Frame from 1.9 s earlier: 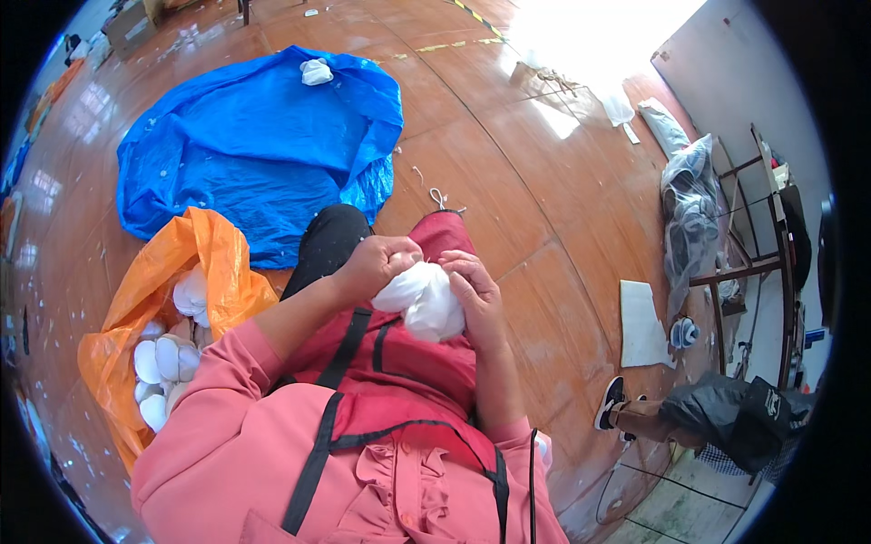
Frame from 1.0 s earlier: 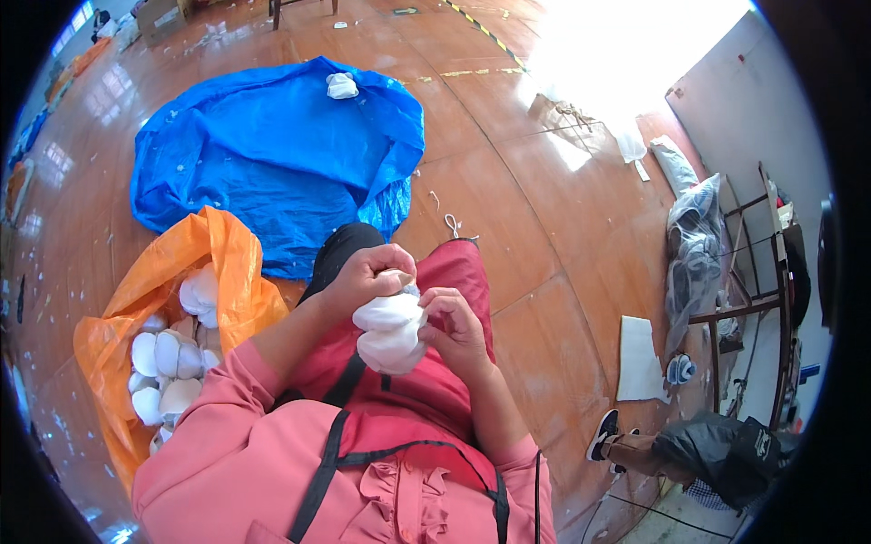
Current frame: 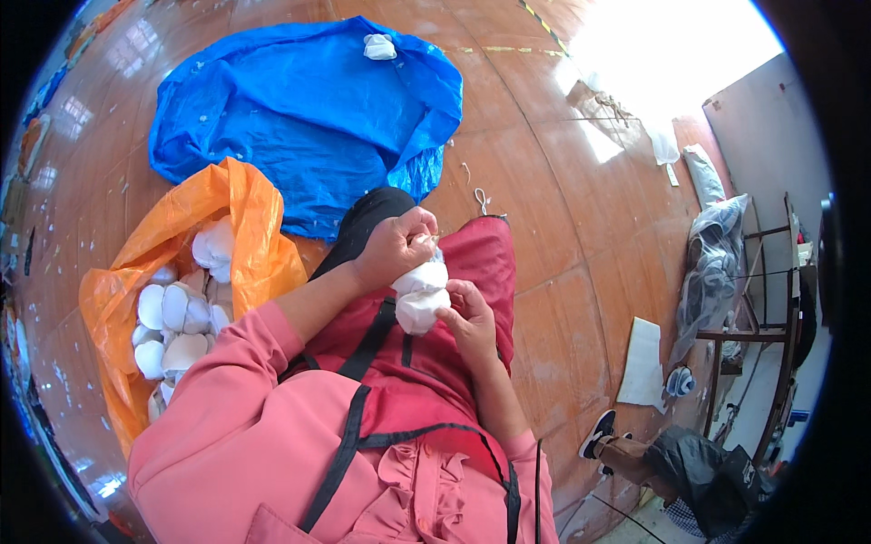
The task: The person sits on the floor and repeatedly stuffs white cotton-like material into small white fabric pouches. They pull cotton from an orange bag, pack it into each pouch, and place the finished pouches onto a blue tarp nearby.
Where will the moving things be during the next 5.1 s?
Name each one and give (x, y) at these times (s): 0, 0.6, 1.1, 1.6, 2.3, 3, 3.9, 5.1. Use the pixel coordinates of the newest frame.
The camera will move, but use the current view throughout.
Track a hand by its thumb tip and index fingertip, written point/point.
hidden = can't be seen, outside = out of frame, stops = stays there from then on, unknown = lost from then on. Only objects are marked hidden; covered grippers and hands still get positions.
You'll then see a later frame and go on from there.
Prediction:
white and gray plush fabric pouch: (422, 291) (427, 289) (442, 274) (444, 280) (431, 285) (433, 299) (417, 304) (427, 305)
left hand: (429, 242)/(430, 233) (430, 235)/(427, 229) (438, 229)/(430, 222) (438, 234)/(433, 229) (426, 240)/(428, 239) (415, 315)/(441, 274) (416, 299)/(418, 293) (429, 305)/(429, 294)
right hand: (434, 311)/(442, 290) (427, 318)/(449, 310) (429, 312)/(436, 298) (446, 301)/(464, 281) (427, 312)/(454, 300) (427, 320)/(445, 308) (418, 326)/(433, 310) (418, 319)/(434, 308)

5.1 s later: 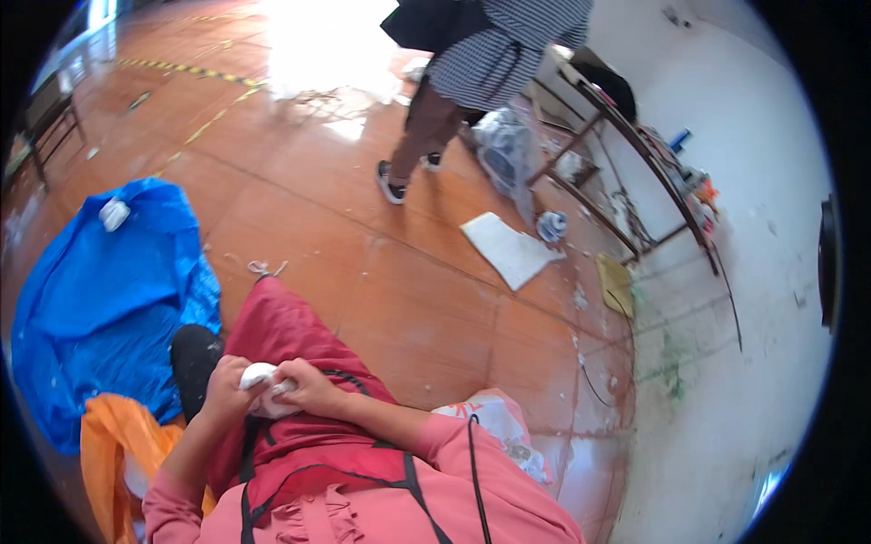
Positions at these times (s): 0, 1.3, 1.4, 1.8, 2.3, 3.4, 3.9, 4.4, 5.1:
white and gray plush fabric pouch: (268, 389) (263, 371) (262, 373) (269, 377) (270, 362) (252, 344) (258, 350) (263, 354) (258, 390)
left hand: (266, 388)/(260, 381) (256, 336)/(260, 343) (253, 336)/(261, 346) (255, 347)/(268, 354) (276, 375)/(245, 338) (236, 316)/(238, 315) (232, 314)/(231, 311) (231, 336)/(239, 331) (262, 396)/(263, 385)
right hand: (275, 403)/(276, 385) (284, 397)/(288, 372) (285, 395)/(287, 369) (292, 391)/(295, 369) (289, 374)/(290, 362) (287, 364)/(283, 357) (279, 388)/(282, 359) (292, 372)/(297, 359) (293, 387)/(292, 383)

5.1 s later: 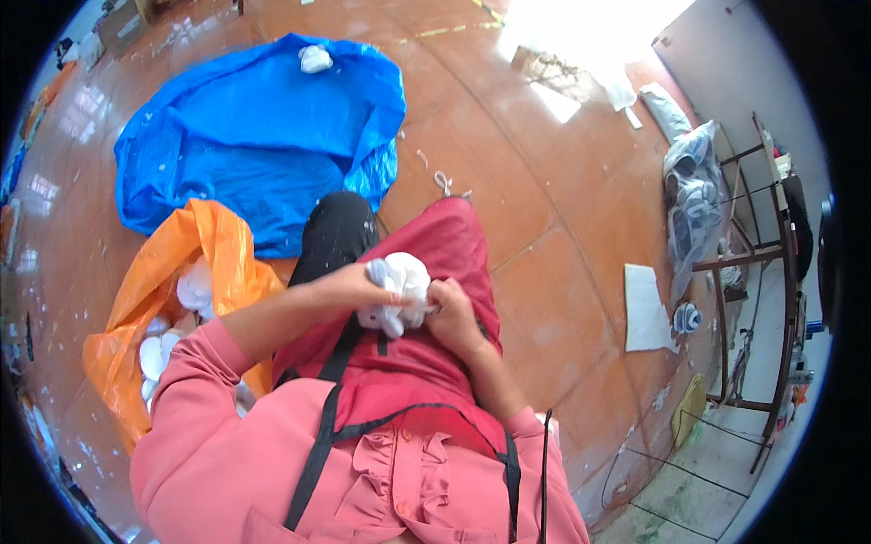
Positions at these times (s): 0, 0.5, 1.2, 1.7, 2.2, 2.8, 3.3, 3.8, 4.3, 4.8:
white and gray plush fabric pouch: (396, 291) (394, 275) (413, 286) (430, 297) (411, 271) (438, 294) (453, 286) (440, 267) (449, 280) (451, 280)
left hand: (402, 301)/(406, 291) (391, 250)/(398, 251) (392, 255)/(416, 260) (410, 265)/(432, 271) (381, 241)/(411, 246) (425, 280)/(442, 275) (436, 299)/(442, 288) (416, 267)/(429, 258) (435, 308)/(442, 287) (434, 301)/(446, 288)
right hand: (426, 309)/(430, 305) (407, 304)/(426, 287) (447, 296)/(456, 291) (463, 302)/(475, 299) (443, 297)/(453, 270) (472, 291)/(485, 289) (482, 281)/(489, 277) (465, 291)/(478, 271) (477, 284)/(480, 264) (471, 277)/(474, 258)

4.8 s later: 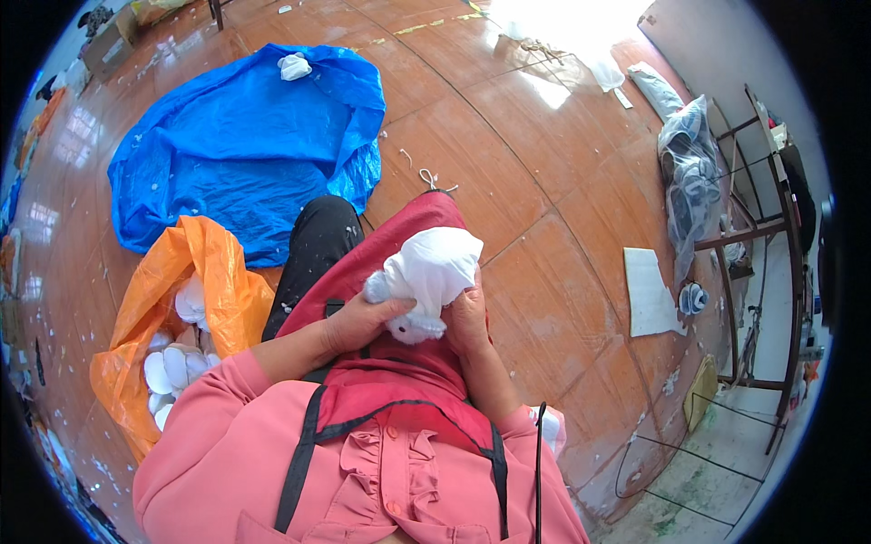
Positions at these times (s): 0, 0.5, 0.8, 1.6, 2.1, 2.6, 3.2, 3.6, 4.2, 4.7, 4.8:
white and gray plush fabric pouch: (429, 277) (442, 295) (445, 296) (442, 276) (443, 274) (444, 282) (436, 277) (433, 274) (430, 288) (434, 274) (435, 275)
left hand: (410, 301)/(424, 286) (425, 336)/(436, 319) (408, 338)/(422, 331) (400, 299)/(405, 271) (442, 293)/(421, 278) (436, 296)/(429, 300) (430, 281)/(421, 272) (431, 267)/(423, 268) (430, 266)/(423, 270) (432, 283)/(429, 263) (432, 282)/(429, 265)
right hand: (450, 273)/(453, 252) (453, 281)/(457, 265) (469, 280)/(456, 267) (478, 265)/(475, 256) (475, 265)/(469, 266) (480, 263)/(473, 266) (451, 291)/(468, 237) (424, 296)/(456, 233) (436, 298)/(460, 250) (462, 270)/(462, 244) (464, 269)/(460, 249)

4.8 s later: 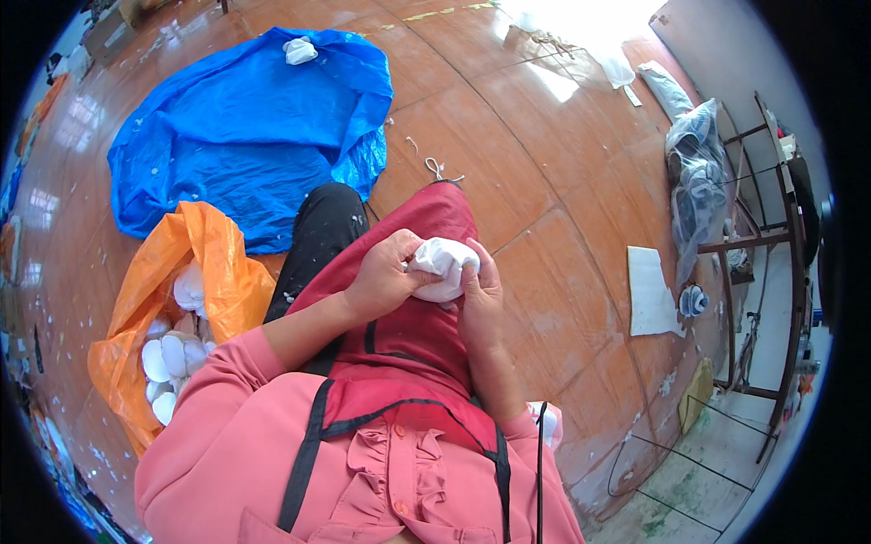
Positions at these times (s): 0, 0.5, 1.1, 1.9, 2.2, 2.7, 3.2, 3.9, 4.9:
white and gray plush fabric pouch: (442, 269) (438, 278) (436, 284) (434, 291) (435, 295) (435, 294) (438, 295) (433, 294) (436, 283)
left hand: (439, 276)/(436, 259) (440, 281)/(428, 268) (428, 271)/(427, 268) (432, 288)/(433, 272) (432, 293)/(435, 277) (435, 287)/(438, 274) (439, 286)/(440, 272) (424, 284)/(432, 274) (431, 271)/(444, 260)
right hand: (472, 263)/(467, 243) (477, 269)/(470, 264) (463, 273)/(459, 267) (459, 282)/(454, 280) (457, 290)/(456, 288) (448, 294)/(452, 281) (462, 287)/(468, 291) (463, 284)/(466, 290) (482, 279)/(475, 284)

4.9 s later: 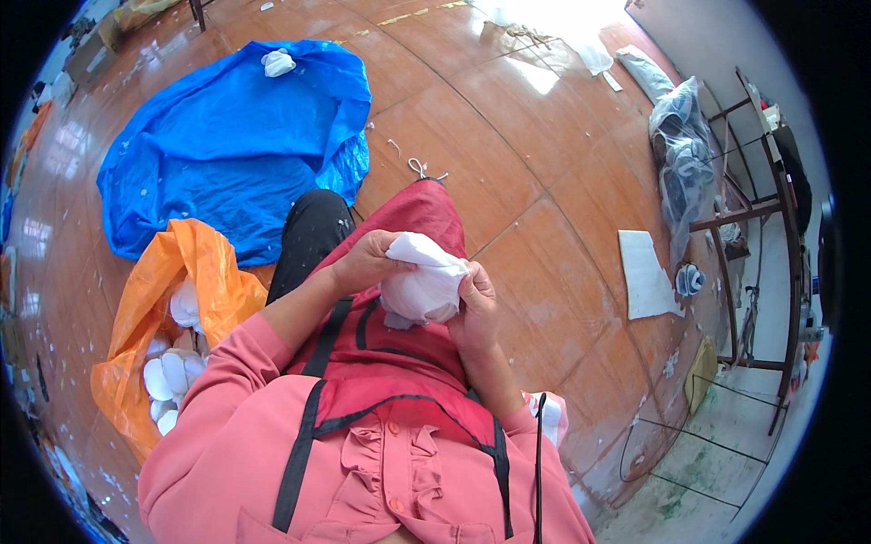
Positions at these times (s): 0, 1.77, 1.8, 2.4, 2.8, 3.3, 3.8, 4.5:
white and gray plush fabric pouch: (422, 279) (407, 260) (408, 262) (417, 274) (412, 273) (426, 261) (433, 263) (463, 305)
left hand: (416, 268)/(428, 256) (400, 238)/(403, 221) (403, 241)/(405, 224) (428, 262)/(434, 244) (430, 253)/(436, 231) (419, 279)/(420, 254) (429, 308)/(420, 262) (437, 340)/(447, 301)
right hand: (467, 271)/(461, 277) (456, 270)/(451, 260) (455, 270)/(450, 259) (438, 286)/(433, 281) (438, 293)/(436, 291) (447, 273)/(440, 261) (440, 270)/(430, 261) (438, 285)/(428, 276)

